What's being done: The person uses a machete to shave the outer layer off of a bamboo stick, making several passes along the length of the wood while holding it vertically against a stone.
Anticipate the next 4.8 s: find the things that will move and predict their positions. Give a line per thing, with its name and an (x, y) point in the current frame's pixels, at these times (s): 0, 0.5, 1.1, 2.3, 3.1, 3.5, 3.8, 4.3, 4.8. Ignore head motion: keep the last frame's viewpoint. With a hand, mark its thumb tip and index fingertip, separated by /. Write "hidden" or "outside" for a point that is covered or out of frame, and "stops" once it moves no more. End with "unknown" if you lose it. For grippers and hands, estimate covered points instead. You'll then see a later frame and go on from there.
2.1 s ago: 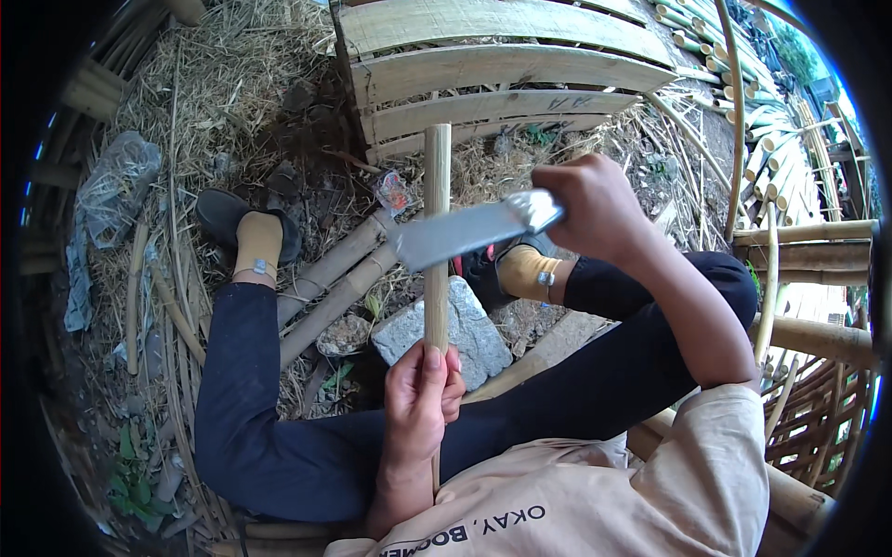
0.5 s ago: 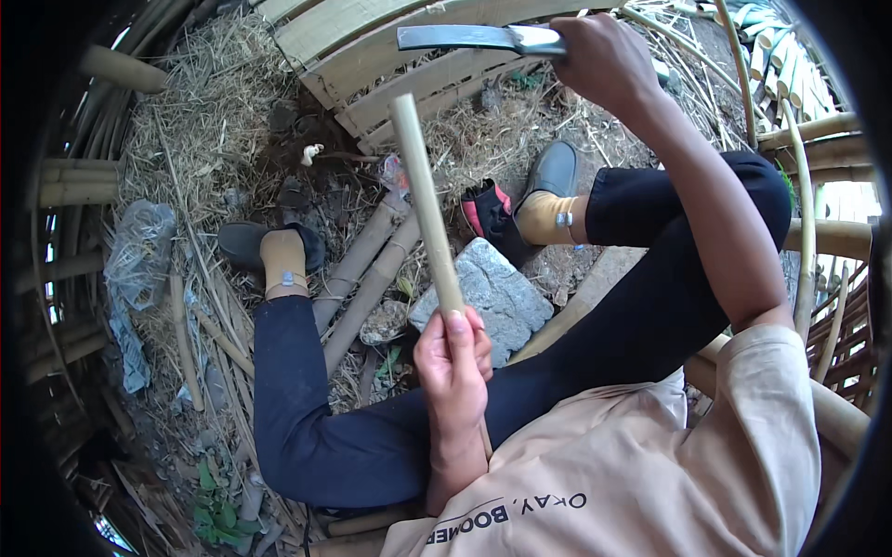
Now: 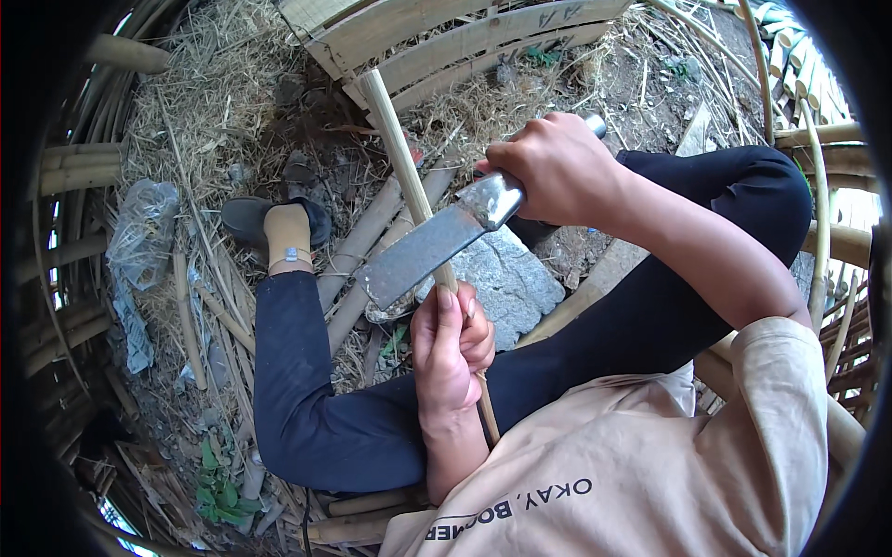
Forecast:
bamboo stick: (429, 234) (460, 244) (437, 255) (428, 218) (418, 220) (431, 275) (461, 261) (420, 237) (460, 250)
machete with metal handle: (463, 223) (575, 70) (459, 143) (472, 223) (473, 221) (469, 210) (516, 14) (482, 237) (502, 15)
left hand: (441, 288)/(468, 310) (463, 287)/(488, 311) (451, 288)/(477, 311) (451, 290)/(476, 308) (441, 291)/(469, 310) (442, 296)/(467, 313) (460, 303)/(484, 322) (419, 303)/(454, 329) (459, 301)/(488, 337)
right hand: (512, 184)/(508, 173) (573, 99)/(570, 95) (525, 115)/(521, 109) (542, 177)/(535, 160) (541, 181)/(542, 166) (516, 161)/(512, 155) (565, 35)/(566, 26) (532, 182)/(523, 175) (567, 26)/(564, 12)

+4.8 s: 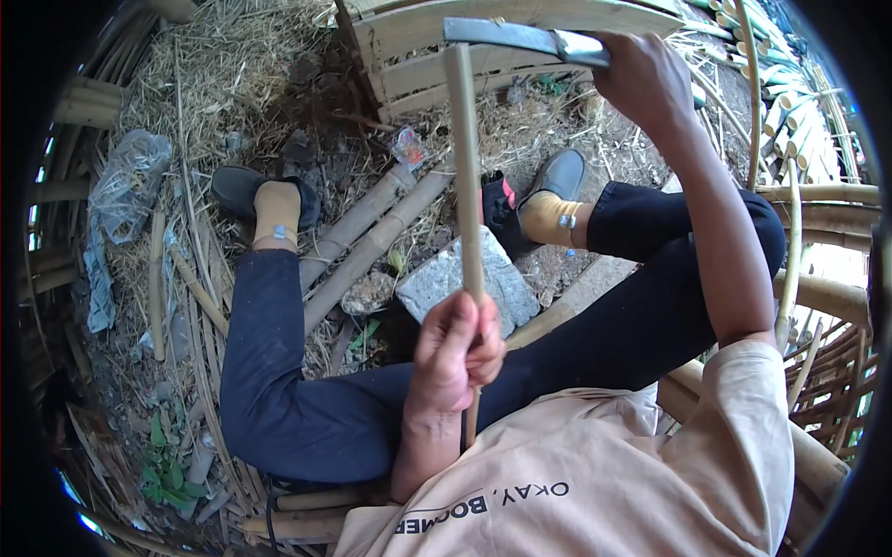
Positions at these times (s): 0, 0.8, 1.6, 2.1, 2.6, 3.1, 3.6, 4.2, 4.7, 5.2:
bamboo stick: (471, 244) (434, 224) (431, 217) (456, 244) (431, 261) (428, 257) (434, 263) (454, 257) (467, 259) (463, 254)
machete with metal handle: (544, 42) (477, 235) (479, 227) (515, 61) (479, 224) (465, 203) (580, 51) (485, 205) (550, 62) (490, 168)
left hand: (463, 291)/(483, 329) (435, 280)/(462, 307) (436, 274)/(458, 298) (458, 281)/(478, 309) (439, 272)/(457, 289) (442, 271)/(443, 277) (439, 283)/(446, 290) (463, 287)/(465, 293) stops
right hand: (599, 65)/(599, 52) (529, 196)/(525, 185) (538, 199)/(541, 190) (559, 91)/(563, 85) (542, 204)/(541, 197) (517, 163)/(518, 161) (602, 91)/(610, 74) (544, 194)/(551, 183) (614, 86)/(616, 76) (561, 166)/(559, 154)

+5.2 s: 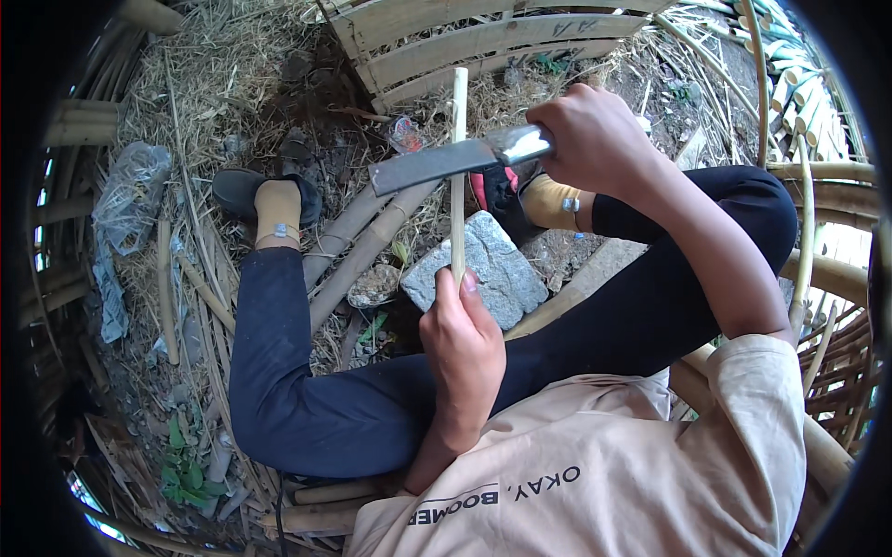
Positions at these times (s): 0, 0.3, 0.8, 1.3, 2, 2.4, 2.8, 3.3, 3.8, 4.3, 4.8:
bamboo stick: (457, 244) (466, 247) (445, 246) (431, 241) (433, 212) (434, 214) (425, 219) (435, 234) (400, 223) (423, 223) (423, 220)
machete with metal handle: (481, 153) (495, 130) (503, 154) (476, 178) (455, 163) (453, 179) (453, 181) (478, 109) (508, 71) (459, 183) (467, 155)
left hand: (466, 276)/(468, 282) (473, 276)/(473, 285) (456, 274)/(462, 278) (446, 250)/(456, 284) (443, 215)/(456, 261) (448, 219)/(459, 249) (440, 220)/(448, 245) (452, 236)/(451, 257) (414, 224)/(424, 261) (434, 226)/(439, 246) (442, 226)/(443, 254)
right hand: (554, 146)/(551, 133) (577, 94)/(577, 89) (572, 137)/(576, 124) (564, 175)/(566, 146) (545, 168)/(548, 140) (532, 182)/(549, 165) (542, 179)/(547, 167) (552, 109)/(553, 106) (551, 99)/(563, 89) (537, 175)/(539, 160) (546, 132)/(542, 122)

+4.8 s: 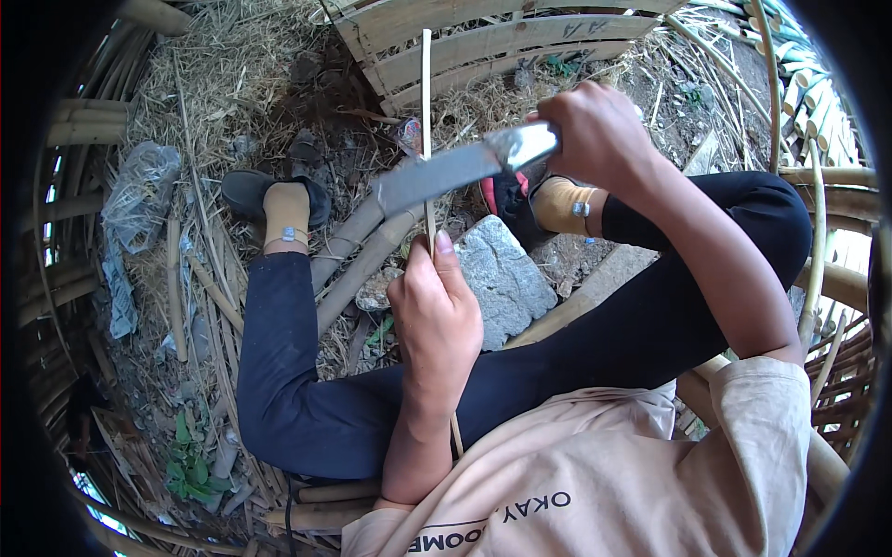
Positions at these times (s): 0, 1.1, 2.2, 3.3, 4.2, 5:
bamboo stick: (431, 227) (456, 224) (472, 232) (440, 243) (447, 241) (429, 222)
machete with metal handle: (477, 160) (496, 147) (519, 66) (477, 195) (479, 201) (487, 136)
left hand: (449, 234)/(450, 262) (469, 240)/(470, 260) (486, 248)/(486, 267) (452, 239)/(454, 252) (458, 238)/(467, 259) (450, 240)/(456, 270)
right hand: (557, 137)/(554, 127) (578, 143)/(574, 127) (591, 93)/(591, 86) (545, 162)/(542, 152) (555, 177)/(548, 164) (560, 144)/(547, 120)

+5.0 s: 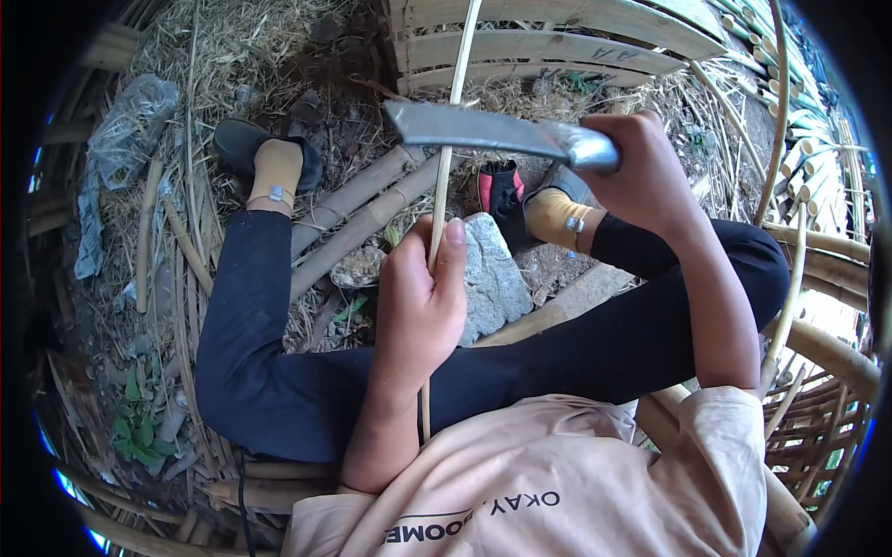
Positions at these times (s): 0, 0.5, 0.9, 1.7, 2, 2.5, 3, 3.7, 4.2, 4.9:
bamboo stick: (440, 206) (487, 218) (443, 210) (436, 223) (447, 219) (444, 188) (445, 220) (442, 215) (453, 179) (454, 212)
machete with metal handle: (513, 135) (538, 135) (505, 174) (470, 197) (474, 188) (475, 213) (491, 163) (497, 174) (474, 203) (508, 140)
left hand: (459, 229)/(456, 259) (490, 290)/(487, 302) (456, 233)/(463, 264) (455, 222)/(447, 226) (462, 223)/(457, 232) (455, 232)/(449, 238) (455, 237)/(448, 257) (455, 230)/(460, 261) (457, 229)/(460, 258) (466, 239)/(463, 273)
right hand: (581, 159)/(573, 134) (604, 162)/(598, 133) (571, 198)/(581, 183) (546, 210)/(561, 199) (548, 203)/(562, 190) (552, 210)/(556, 197) (568, 167)/(564, 156) (575, 177)/(567, 166) (554, 207)/(551, 190) (585, 105)/(590, 96)

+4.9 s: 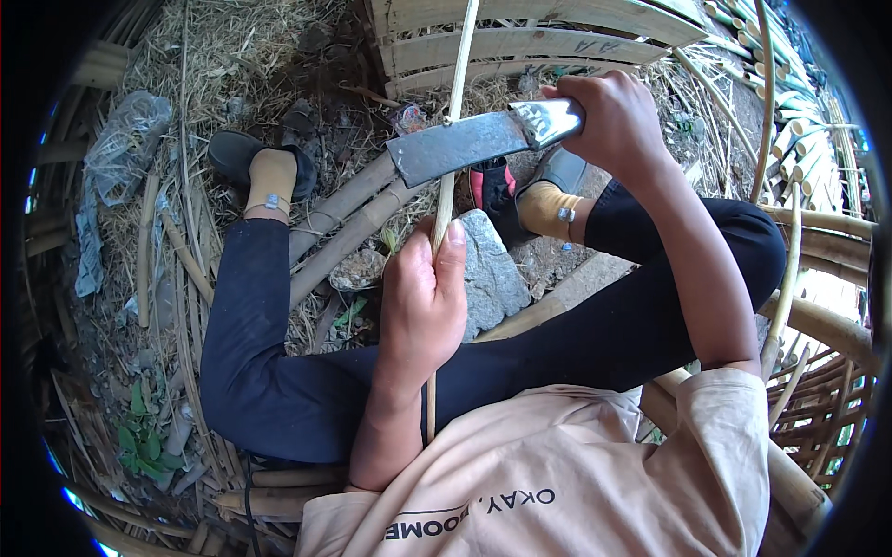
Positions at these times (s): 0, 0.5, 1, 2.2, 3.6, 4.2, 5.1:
bamboo stick: (445, 206) (440, 210) (437, 228) (441, 207) (452, 207) (495, 193) (484, 206)
machete with metal handle: (495, 135) (473, 171) (458, 190) (469, 150) (463, 165) (667, 38) (549, 32)
left hand: (457, 231)/(457, 266) (452, 223)/(449, 260) (457, 228)/(452, 267) (457, 233)/(456, 256) (462, 237)/(470, 275) (494, 250)/(498, 290) (490, 257)/(493, 269)
right hand: (567, 96)/(572, 87) (562, 166)/(552, 151) (544, 172)/(541, 156) (558, 148)/(555, 132) (553, 143)/(547, 124) (639, 48)/(662, 69) (617, 70)/(611, 48)

